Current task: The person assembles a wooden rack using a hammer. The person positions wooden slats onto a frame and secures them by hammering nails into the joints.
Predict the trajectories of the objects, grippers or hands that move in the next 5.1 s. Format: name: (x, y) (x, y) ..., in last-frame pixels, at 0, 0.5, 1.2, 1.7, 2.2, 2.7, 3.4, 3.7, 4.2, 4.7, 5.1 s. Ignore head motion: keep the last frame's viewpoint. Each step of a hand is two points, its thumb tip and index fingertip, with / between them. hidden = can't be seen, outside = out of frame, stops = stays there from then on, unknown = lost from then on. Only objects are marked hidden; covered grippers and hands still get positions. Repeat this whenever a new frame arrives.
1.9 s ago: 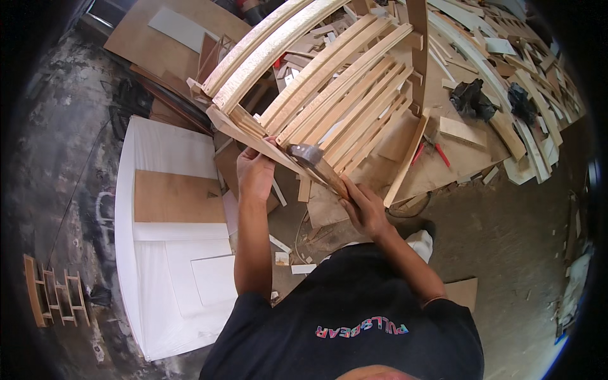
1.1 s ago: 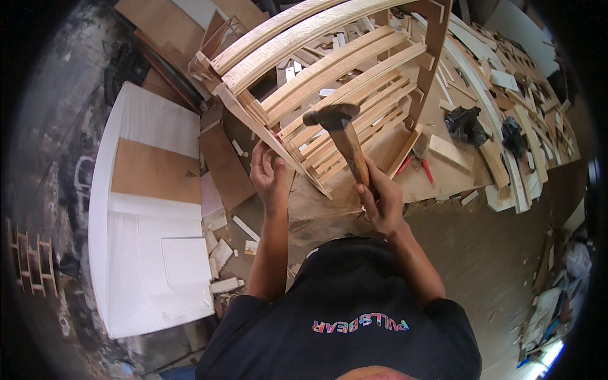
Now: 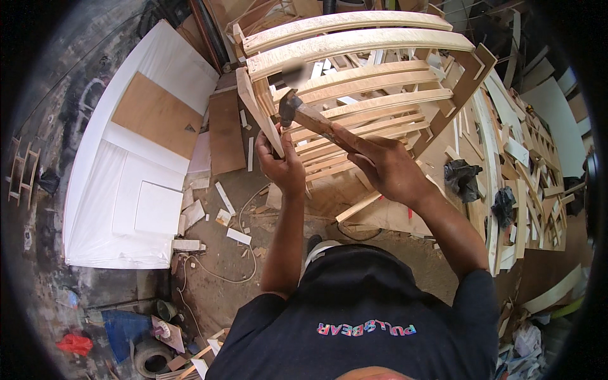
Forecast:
claw hammer with wooden handle: (333, 131) (333, 138) (343, 132) (327, 139) (325, 143) (324, 146) (333, 146) (332, 145) (330, 147) (325, 146) (328, 153)
left hand: (284, 135)/(270, 126) (285, 136)/(265, 129) (289, 152)/(268, 132) (299, 142)/(280, 129) (302, 138)/(285, 128) (298, 140)/(286, 132) (296, 139)/(284, 132) (296, 138)/(284, 132) (295, 139)/(284, 133) (293, 139)/(283, 134) (290, 141)/(279, 136)
right hand: (355, 159)/(337, 124) (346, 153)/(339, 120) (349, 155)/(347, 124) (342, 167)/(340, 131) (342, 175)/(340, 139) (338, 180)/(335, 142) (341, 172)/(346, 139) (339, 167)/(344, 135) (338, 170)/(339, 142) (331, 174)/(336, 144) (333, 170)/(337, 137)

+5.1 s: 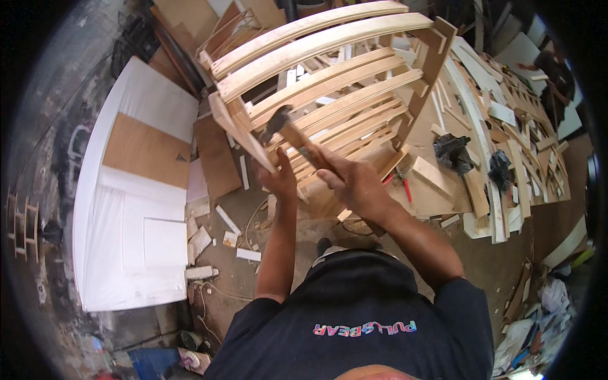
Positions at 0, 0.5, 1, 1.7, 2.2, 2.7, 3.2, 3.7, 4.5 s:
claw hammer with wooden handle: (313, 156) (343, 155) (435, 147) (448, 85) (443, 77) (443, 82) (439, 92) (436, 92) (387, 145)
left hand: (277, 152)/(266, 149) (276, 153)/(259, 150) (391, 127)/(392, 104) (391, 105)/(393, 82) (391, 104)/(393, 80) (392, 109)/(394, 81) (389, 109)/(391, 79) (390, 108)/(389, 78) (329, 77)/(316, 69)
right hand: (322, 171)/(319, 140) (353, 182)/(356, 150) (435, 175)/(444, 148) (457, 110)/(455, 84) (453, 102)/(452, 69) (448, 108)/(449, 75) (444, 113)/(445, 80) (442, 113)/(442, 82) (394, 138)/(378, 141)

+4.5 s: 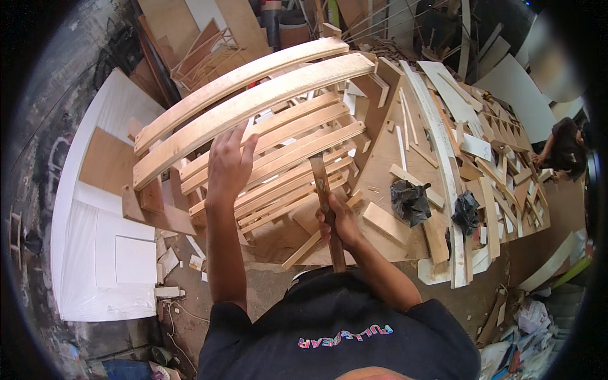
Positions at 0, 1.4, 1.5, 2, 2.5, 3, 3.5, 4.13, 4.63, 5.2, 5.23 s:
claw hammer with wooden handle: (325, 201) (323, 180) (326, 183) (330, 181) (329, 178) (336, 182) (322, 182) (315, 216) (260, 276) (205, 247) (203, 246)
left hand: (255, 136)/(247, 123) (271, 145)/(244, 124) (273, 144)/(247, 120) (271, 142)/(245, 118) (264, 137)/(251, 113) (267, 137)/(259, 113) (268, 134)/(261, 110) (247, 219)/(251, 209) (198, 249)/(203, 241) (166, 217)/(173, 212) (165, 213)/(173, 209)
right hand: (332, 195)/(317, 196) (324, 153)/(318, 164) (326, 152)/(318, 161) (331, 151)/(324, 156) (327, 145)/(319, 150) (334, 149)/(327, 160) (321, 153)/(313, 160) (321, 220)/(312, 209) (259, 291)/(263, 267) (195, 253)/(205, 250) (194, 252)/(203, 248)

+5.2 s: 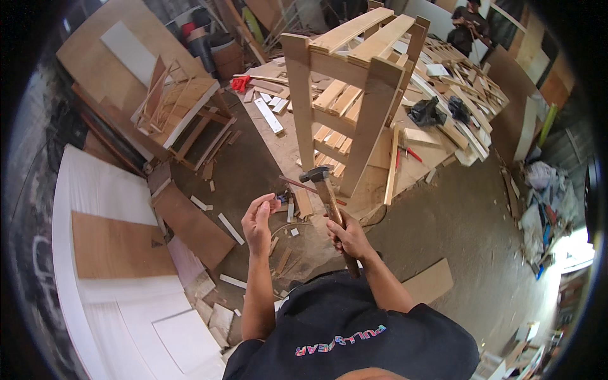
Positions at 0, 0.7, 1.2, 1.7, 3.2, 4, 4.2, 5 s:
claw hammer with wooden handle: (333, 211) (297, 173) (329, 143) (327, 148) (300, 112) (328, 92) (337, 87) (345, 84)
left hand: (267, 203)/(273, 195) (272, 115)/(283, 114) (342, 96)/(351, 87) (339, 102)/(349, 95) (375, 113)/(412, 128) (371, 34)/(375, 29) (377, 45)/(382, 42) (375, 50)/(380, 49)
right hand: (329, 221)/(328, 218) (290, 179)/(292, 181) (310, 152)/(338, 151) (307, 156)/(334, 160) (306, 115)/(308, 112) (335, 90)/(336, 92) (352, 82)/(349, 83) (364, 77)/(364, 74)

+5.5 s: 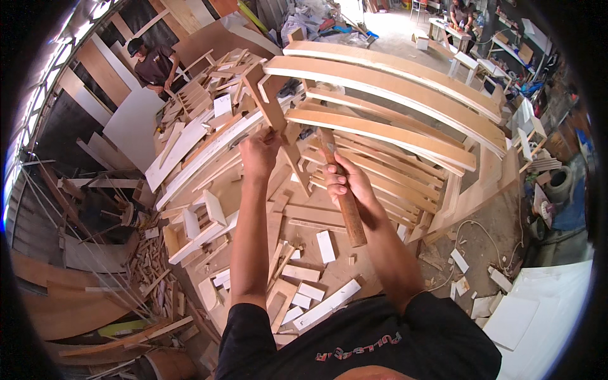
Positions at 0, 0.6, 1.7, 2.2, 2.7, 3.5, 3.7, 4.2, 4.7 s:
claw hammer with wooden handle: (338, 180) (355, 206) (413, 265) (414, 262) (430, 260) (446, 245) (443, 244) (476, 239) (473, 230)
pale wooden slat: (385, 133) (385, 133) (388, 139) (384, 145) (383, 145) (380, 142) stops
left hand: (278, 131)/(274, 126) (293, 141)/(277, 132) (364, 118)/(363, 122) (364, 124)/(363, 131) (363, 124)/(362, 130) (365, 127)/(368, 130) (367, 127)/(369, 133) (386, 148)/(365, 135) (428, 175)/(443, 163)
right hand: (337, 148)/(329, 160) (355, 197)/(350, 203) (408, 279)/(408, 262) (411, 275)/(410, 259) (422, 280)/(429, 259) (441, 270)/(439, 258) (439, 268)/(436, 257) (466, 271)/(481, 237) (466, 249)/(486, 213)

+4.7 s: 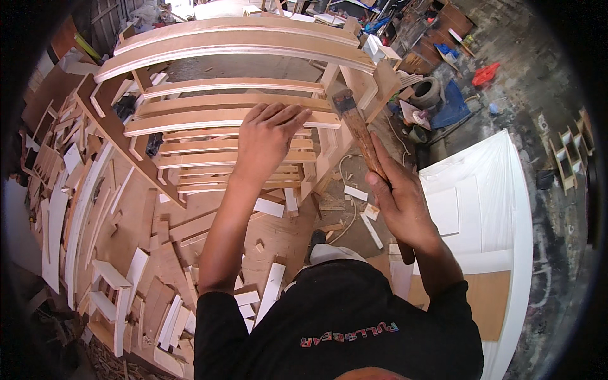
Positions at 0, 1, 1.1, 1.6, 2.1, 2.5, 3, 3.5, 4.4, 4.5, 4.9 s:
claw hammer with wooden handle: (369, 157) (346, 158) (353, 148) (348, 157) (337, 158) (335, 158) (329, 159) (272, 172) (177, 130) (173, 129) (169, 126)
left hand: (294, 128)/(306, 109) (277, 128)/(275, 107) (277, 128)/(275, 107) (275, 129)/(274, 108) (272, 130)/(272, 108) (276, 130)/(272, 109) (264, 131)/(253, 109) (149, 117)/(168, 122) (121, 143)/(120, 143) (129, 138)/(131, 131) (131, 137)/(132, 133)
right hand: (371, 177)/(374, 135) (348, 165)/(352, 128) (350, 163)/(353, 124) (345, 173)/(351, 133) (334, 178)/(342, 136) (332, 177)/(341, 135) (325, 193)/(337, 143) (282, 200)/(267, 166) (170, 129)/(161, 105) (167, 130)/(159, 106) (164, 130)/(158, 104)

